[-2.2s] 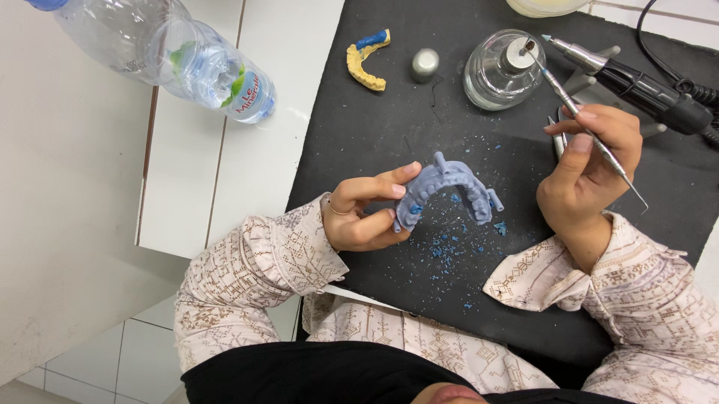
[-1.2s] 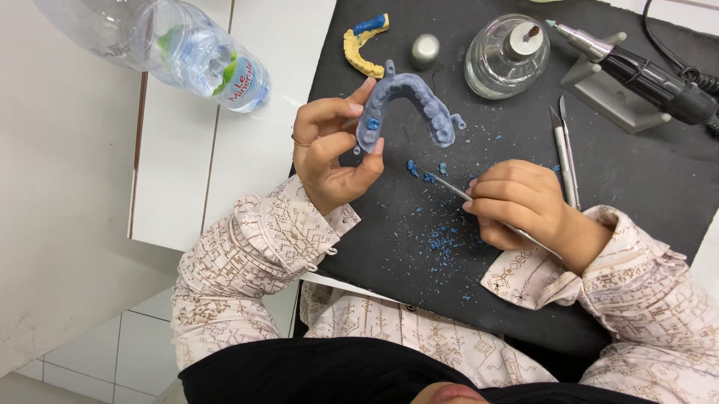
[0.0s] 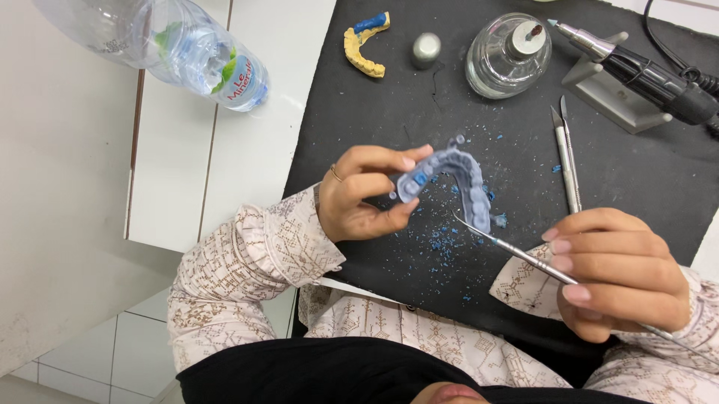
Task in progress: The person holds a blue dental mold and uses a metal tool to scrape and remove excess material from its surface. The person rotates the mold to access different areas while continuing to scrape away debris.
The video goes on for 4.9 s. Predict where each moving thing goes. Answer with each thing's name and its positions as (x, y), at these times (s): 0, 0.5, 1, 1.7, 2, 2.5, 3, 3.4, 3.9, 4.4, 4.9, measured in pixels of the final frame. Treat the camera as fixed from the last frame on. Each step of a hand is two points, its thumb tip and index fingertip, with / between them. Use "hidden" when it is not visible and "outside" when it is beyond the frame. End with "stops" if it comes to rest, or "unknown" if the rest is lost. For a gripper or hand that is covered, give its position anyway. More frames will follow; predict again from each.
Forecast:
blue dental arch mold: (455, 162) (463, 194) (463, 196) (458, 191) (458, 201) (437, 205) (404, 191) (394, 178) (387, 171) (382, 160) (380, 156)
double-ended metal dental tool: (573, 283) (557, 288) (551, 286) (591, 292) (595, 312) (666, 89) (636, 98) (637, 99) (630, 95) (511, 164) (503, 164)
left hand: (416, 205)/(390, 183) (423, 232)/(399, 204) (423, 233)/(399, 205) (416, 237)/(391, 214) (424, 225)/(393, 227) (409, 181)/(404, 147) (406, 144)/(425, 120) (397, 127)/(423, 116) (388, 119)/(417, 106) (371, 106)/(394, 90) (370, 104)/(394, 87)
right hand: (561, 288)/(572, 279) (542, 286)/(549, 276) (540, 306)/(542, 277) (600, 334)/(604, 288) (617, 354)/(633, 315) (675, 87)/(691, 80) (643, 84)/(658, 88) (641, 83)/(663, 80) (635, 87)/(653, 85) (508, 159)/(506, 158) (498, 161)/(498, 158)

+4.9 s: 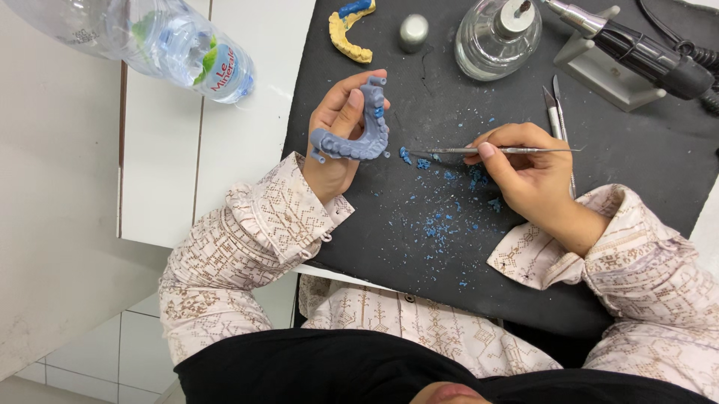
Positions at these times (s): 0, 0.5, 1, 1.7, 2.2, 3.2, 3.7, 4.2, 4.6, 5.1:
blue dental arch mold: (368, 147) (372, 147) (412, 205) (418, 214) (419, 213) (418, 214) (418, 214) (437, 196) (448, 188) (447, 140)
double-ended metal dental tool: (492, 150) (511, 152) (544, 255) (516, 251) (512, 248) (512, 249) (512, 249) (566, 135) (572, 85) (561, 83)
left hand: (355, 94)/(379, 76) (353, 97)/(374, 79) (385, 154)/(398, 139) (392, 165)/(401, 148) (391, 166)/(400, 149) (392, 165)/(400, 150) (391, 164)/(400, 150) (401, 174)/(415, 150) (405, 178)/(403, 153) (411, 178)/(390, 164)
right hand: (487, 147)/(487, 144) (508, 146)/(509, 147) (540, 269)/(551, 250) (506, 269)/(522, 256) (505, 264)/(517, 254) (504, 263)/(516, 254) (506, 263)/(519, 254) (565, 149)/(576, 147) (570, 88)/(571, 94) (558, 90)/(566, 93)

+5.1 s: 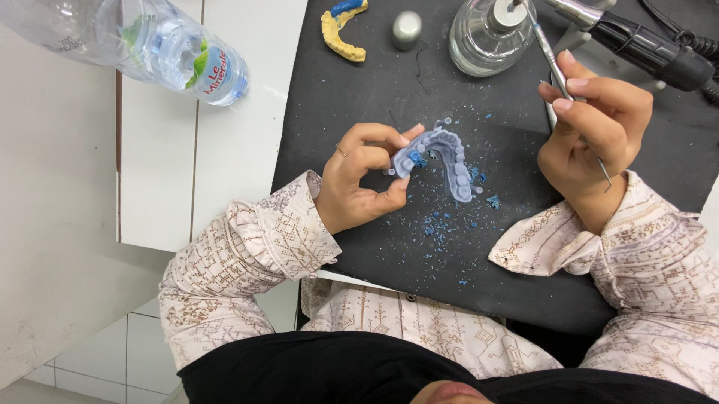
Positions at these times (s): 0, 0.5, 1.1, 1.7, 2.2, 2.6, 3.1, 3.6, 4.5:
blue dental arch mold: (443, 140) (405, 74) (401, 60) (396, 57) (403, 64) (435, 132) (447, 147) stops
double-ended metal dental tool: (559, 81) (544, 116) (459, 196) (483, 179) (549, 149) (571, 198) (559, 236) stops
left hand: (407, 179)/(385, 166) (387, 144)/(366, 139) (384, 129)/(360, 122) (384, 129)/(358, 131) (389, 137)/(363, 138) (414, 194)/(394, 193) (421, 215)/(401, 205) stops
right hand: (556, 88)/(564, 90) (544, 115)/(548, 123) (456, 202)/(461, 199) (476, 181)/(484, 167) (565, 145)/(587, 120) (616, 197)/(642, 181) (566, 239)/(614, 231) (563, 234)/(605, 227) (564, 233)/(606, 228)

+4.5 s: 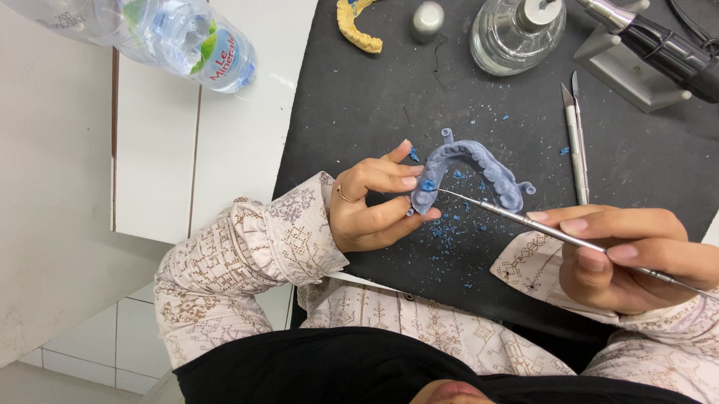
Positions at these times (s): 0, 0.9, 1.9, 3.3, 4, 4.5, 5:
blue dental arch mold: (465, 150) (478, 164) (464, 146) (415, 131) (417, 132) (441, 190) (446, 223)
double-ended metal dental tool: (571, 240) (632, 199) (632, 92) (496, 195) (494, 192) (598, 204) (589, 211)
left hand: (434, 218)/(415, 209) (429, 208)/(416, 207) (420, 177)/(405, 162) (370, 109)/(363, 81) (375, 112)/(367, 83) (402, 162)/(401, 127) (415, 194)/(423, 161)
right hand: (578, 240)/(623, 237) (690, 240)/(710, 211) (634, 88)/(670, 90) (489, 196)/(518, 196) (485, 193)/(504, 190) (625, 209)/(672, 195) (612, 213)/(658, 199)

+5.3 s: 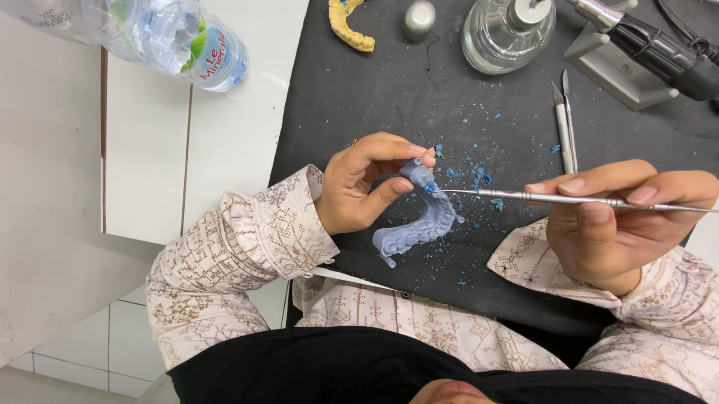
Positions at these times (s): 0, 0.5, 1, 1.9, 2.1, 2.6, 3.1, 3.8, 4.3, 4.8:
blue dental arch mold: (439, 215) (440, 216) (440, 216) (440, 216) (439, 216) (439, 215) (440, 189) (462, 181) (464, 167) (467, 157)
double-ended metal dental tool: (576, 200) (574, 199) (577, 199) (577, 200) (576, 199) (577, 200) (607, 105) (604, 83) (627, 101) (588, 248)
left hand: (408, 188)/(416, 154) (409, 188)/(417, 155) (410, 189)/(417, 155) (410, 190)/(417, 156) (409, 190)/(416, 156) (409, 189)/(416, 156) (407, 180)/(404, 155) (409, 194)/(396, 179) (411, 196)/(393, 181) (419, 202)/(403, 195)
right hand: (596, 201)/(642, 187) (593, 200)/(637, 186) (594, 200)/(638, 186) (592, 202)/(637, 189) (591, 202)/(634, 188) (594, 201)/(638, 189) (605, 110)/(646, 114) (604, 88)/(639, 85) (625, 107)/(674, 103) (576, 258)/(711, 239)

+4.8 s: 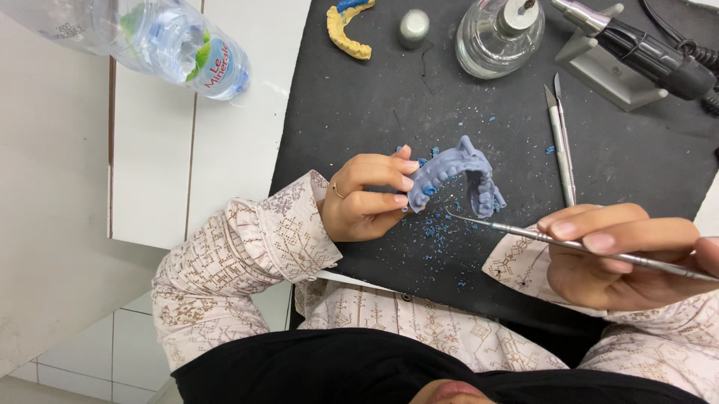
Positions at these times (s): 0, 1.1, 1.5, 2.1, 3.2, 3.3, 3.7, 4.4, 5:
blue dental arch mold: (463, 160) (464, 165) (465, 167) (418, 72) (419, 71) (419, 70) (423, 81) (452, 153) (451, 158)
double-ended metal dental tool: (584, 247) (569, 257) (571, 257) (529, 232) (483, 152) (491, 135) (544, 146) (566, 256) (558, 254)
right hand: (573, 257)/(702, 236) (546, 256)/(685, 247) (546, 260)/(688, 251) (512, 224)/(562, 227) (483, 158)/(495, 135) (495, 142)/(505, 119) (563, 146)/(569, 121) (580, 262)/(609, 255) (559, 258)/(601, 250)

